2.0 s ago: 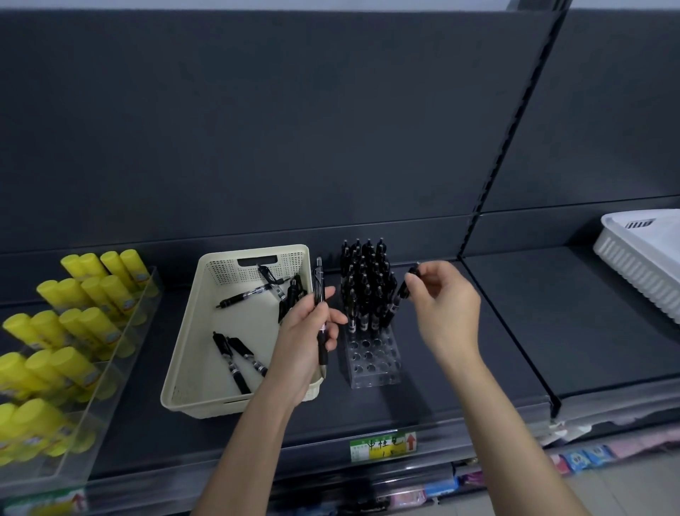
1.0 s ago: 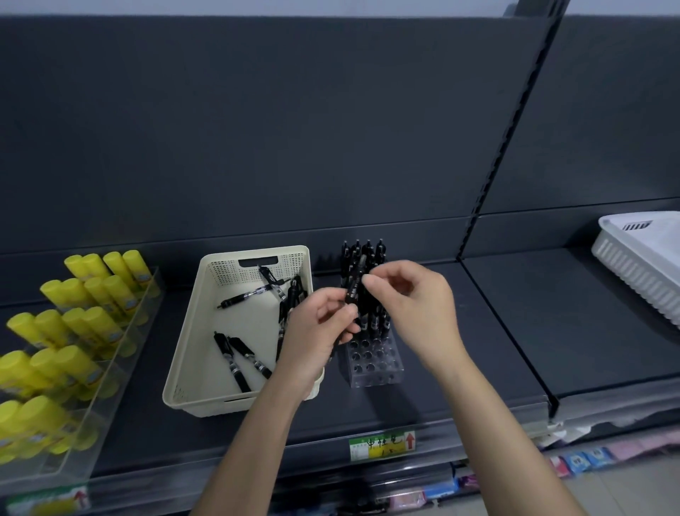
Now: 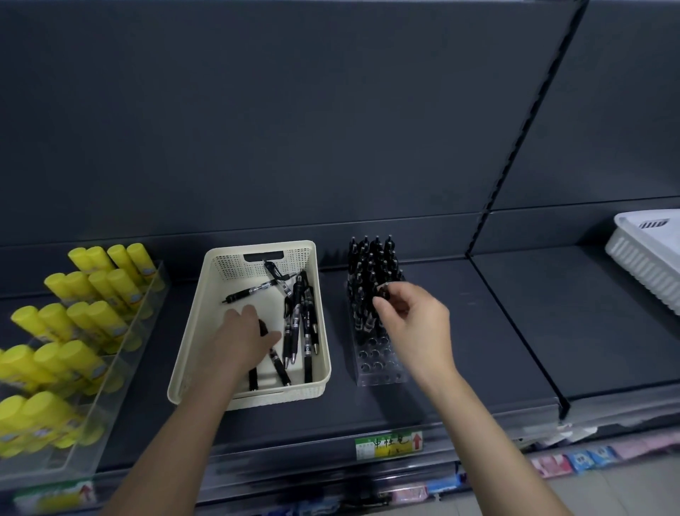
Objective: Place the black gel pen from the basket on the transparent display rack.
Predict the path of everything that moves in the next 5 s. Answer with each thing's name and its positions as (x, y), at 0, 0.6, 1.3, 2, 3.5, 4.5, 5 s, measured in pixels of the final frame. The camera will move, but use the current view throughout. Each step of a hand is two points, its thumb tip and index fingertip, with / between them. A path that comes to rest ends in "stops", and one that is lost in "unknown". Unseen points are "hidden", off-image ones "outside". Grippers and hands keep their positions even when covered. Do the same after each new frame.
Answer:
black gel pen: (374, 313) (363, 332) hidden hidden hidden hidden hidden
bunch of black gel pens: (294, 328) (294, 328) (289, 327) (257, 329) (172, 302) (267, 325) (274, 331)
black gel pen: hidden hidden hidden hidden (259, 326) (398, 299) (384, 320)
left hand: (278, 329)/(252, 318) (285, 331)/(264, 311) (316, 329)/(280, 310) (277, 321)/(274, 320) (211, 289)/(206, 286) (293, 294)/(282, 288) (296, 301)/(300, 295)
right hand: (378, 295)/(380, 284) (366, 324)/(377, 329) (324, 310)/(313, 324) (323, 312)/(311, 323) (260, 319)/(251, 311) (405, 283)/(405, 280) (386, 311)/(393, 325)

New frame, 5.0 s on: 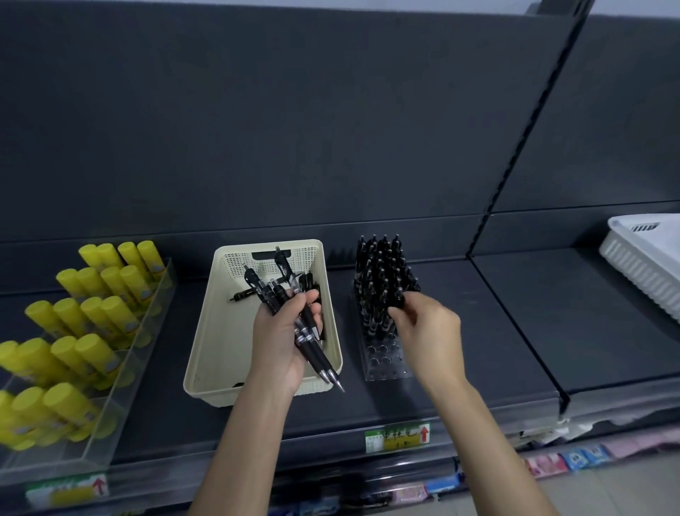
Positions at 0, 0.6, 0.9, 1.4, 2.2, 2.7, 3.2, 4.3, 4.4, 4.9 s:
bunch of black gel pens: (294, 322) (311, 329) (347, 336) (325, 338) (323, 337) (355, 336) (336, 334) (350, 338) (354, 339) (315, 330)
black gel pen: hidden (325, 289) (386, 307) (423, 299) (396, 318) hidden hidden hidden hidden hidden
black gel pen: hidden hidden hidden hidden (339, 328) (379, 337) (427, 303) hidden hidden hidden
black gel pen: hidden hidden hidden hidden hidden hidden hidden (372, 336) (378, 338) (397, 312)
black gel pen: hidden hidden hidden hidden hidden hidden hidden (356, 308) (361, 310) (312, 302)
black gel pen: hidden hidden hidden hidden hidden hidden hidden (346, 352) (351, 352) (317, 349)
left hand: (309, 296)/(312, 291) (329, 299)/(326, 293) (381, 323)/(378, 312) (334, 309)/(331, 304) (343, 311)/(339, 297) (387, 321)/(388, 305) (355, 304)/(362, 303) (377, 324)/(381, 306) (384, 325)/(389, 309) (334, 300)/(340, 303)
right hand: (396, 306)/(403, 320) (395, 312)/(399, 305) (394, 292)/(392, 303) (425, 289)/(427, 296) (400, 320)/(404, 311) (392, 299)/(389, 298) (444, 276)/(449, 278) (415, 289)/(416, 288) (396, 294)/(397, 298) (408, 285)/(412, 280)

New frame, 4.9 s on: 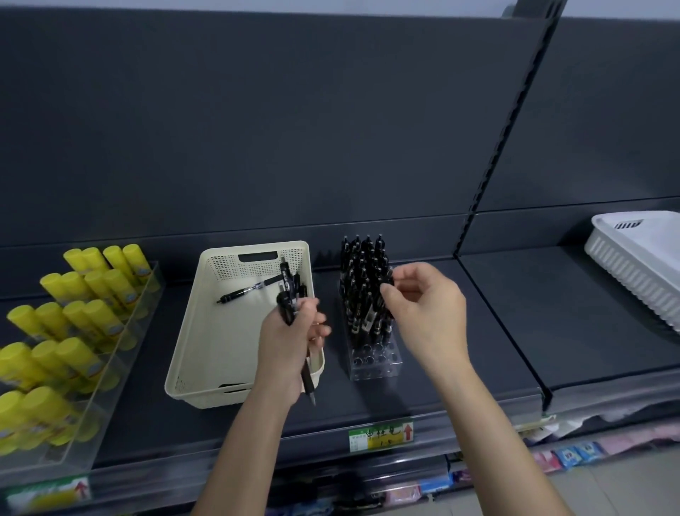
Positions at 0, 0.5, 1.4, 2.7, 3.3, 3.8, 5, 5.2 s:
black gel pen: (375, 311) (361, 328) hidden hidden hidden hidden hidden hidden
black gel pen: (293, 302) (308, 312) (335, 302) (373, 325) hidden hidden hidden hidden
black gel pen: (299, 349) (300, 354) (311, 351) (325, 323) (375, 310) (397, 311) hidden hidden
left hand: (315, 301)/(321, 304) (316, 307)/(318, 299) (334, 311)/(343, 309) (335, 315)/(331, 305) (373, 317)/(366, 306) (283, 335)/(276, 327) (247, 373)/(256, 376) (243, 377)/(254, 382)
right hand: (386, 284)/(390, 279) (366, 313)/(363, 303) (369, 299)/(370, 292) (372, 317)/(377, 313) (379, 288)/(382, 290) (402, 295)/(403, 291) (294, 318)/(291, 290) (308, 312)/(297, 287)

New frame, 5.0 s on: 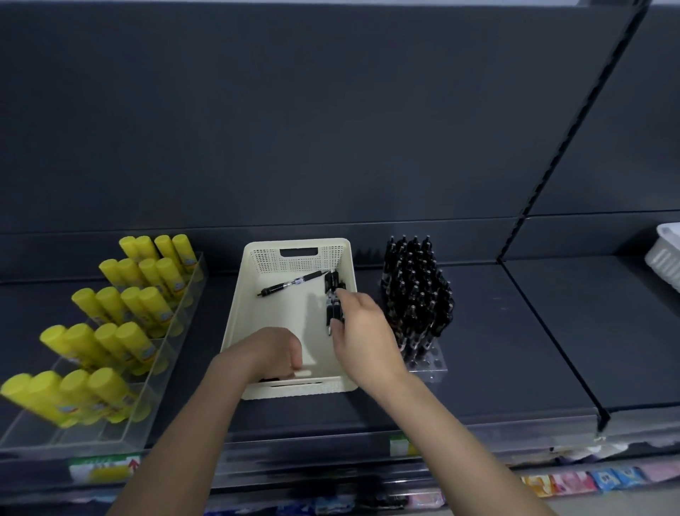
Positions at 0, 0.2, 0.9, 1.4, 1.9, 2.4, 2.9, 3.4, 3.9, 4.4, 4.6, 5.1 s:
bunch of black gel pens: (334, 299) (334, 299) (334, 299) (328, 305) (311, 289) (296, 282) (310, 308) (317, 303) (327, 321) (363, 327) (369, 331) (394, 342)
black gel pen: hidden hidden hidden hidden hidden hidden hidden (337, 318) (390, 287) (473, 316) (469, 313) (456, 318)
black gel pen: hidden hidden hidden hidden hidden hidden hidden hidden (337, 320) (372, 326) (374, 329) (392, 334)
left hand: (289, 368)/(297, 371) (284, 371)/(294, 377) (296, 291)/(292, 284) (342, 306)/(317, 271) (310, 303)/(305, 283) (317, 267)/(320, 267) (332, 287)/(343, 290) (339, 278)/(338, 289) (346, 310)/(344, 300) (381, 316)/(375, 308) (385, 321)/(378, 316) (399, 330)/(389, 318)
right hand: (340, 317)/(337, 288) (353, 312)/(341, 285) (356, 306)/(341, 280) (356, 302)/(354, 271) (359, 305)/(350, 274) (347, 296)/(345, 275) (339, 281)/(340, 274) (329, 337)/(346, 329) (412, 284)/(416, 272) (477, 285)/(490, 292) (475, 294)/(487, 296) (456, 305)/(466, 302)

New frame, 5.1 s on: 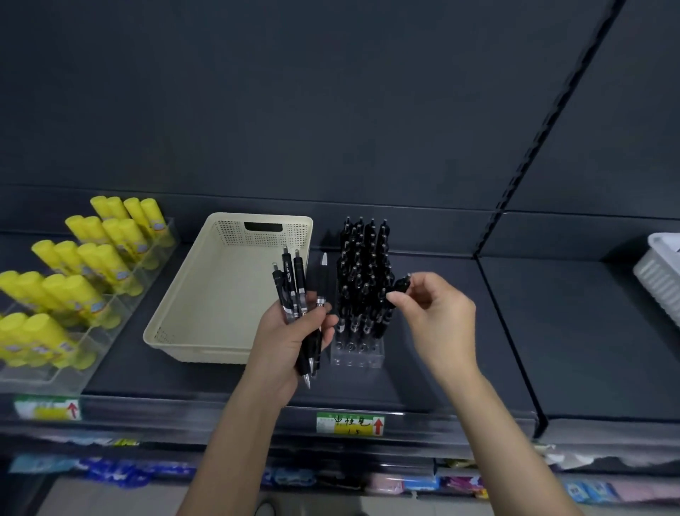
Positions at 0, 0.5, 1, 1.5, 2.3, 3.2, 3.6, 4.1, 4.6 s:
bunch of black gel pens: (301, 316) (297, 322) (283, 324) (288, 337) (277, 330) (271, 329) (278, 339) (291, 337) (281, 337)
black gel pen: (321, 312) (321, 319) (317, 319) (348, 324) (356, 321) (338, 333) hidden hidden hidden
black gel pen: hidden hidden hidden hidden hidden (290, 320) (312, 329) (348, 329) (362, 327)
black gel pen: hidden hidden hidden hidden hidden (273, 316) (288, 320) (304, 317) (292, 321)
black gel pen: hidden hidden hidden hidden hidden (257, 341) (267, 350) (280, 349) (272, 349)
left hand: (327, 309)/(322, 297) (324, 313)/(320, 304) (314, 321)/(309, 310) (318, 343)/(313, 332) (300, 313)/(303, 321) (287, 328)/(294, 318) (297, 339)/(307, 328) (308, 339)/(320, 330) (295, 336)/(304, 323)
right hand: (391, 290)/(401, 288) (381, 303)/(398, 312) (382, 308)/(389, 322) (370, 294)/(372, 312) (366, 319)/(374, 311) (338, 321)/(355, 342) (336, 324)/(340, 335) (366, 312)/(370, 319) (365, 313)/(370, 316)

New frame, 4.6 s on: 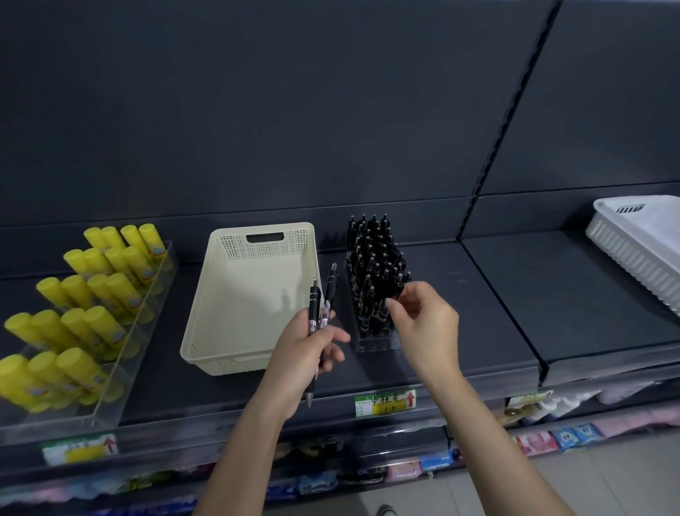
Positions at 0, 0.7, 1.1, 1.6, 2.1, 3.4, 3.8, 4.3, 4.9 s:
bunch of black gel pens: (319, 330) (338, 330) hidden hidden hidden hidden hidden hidden hidden
black gel pen: (326, 314) (352, 317) (384, 319) (408, 299) (392, 322) hidden hidden hidden hidden
black gel pen: (312, 343) (326, 341) (352, 338) (333, 336) (350, 336) (407, 303) (404, 308) hidden hidden
left hand: (332, 326)/(337, 314) (346, 331)/(358, 325) (371, 337)/(383, 330) (342, 323)/(350, 330) (349, 328)/(358, 323) (375, 341)/(363, 304) (375, 341)/(362, 307) (376, 334)/(371, 289) (348, 295)/(340, 264)
right hand: (390, 296)/(396, 297) (386, 304)/(391, 302) (391, 303)/(396, 316) (413, 290)/(409, 286) (393, 311)/(397, 314) (410, 297)/(410, 294) (405, 299)/(407, 297) (388, 330)/(386, 305) (425, 265)/(418, 226)

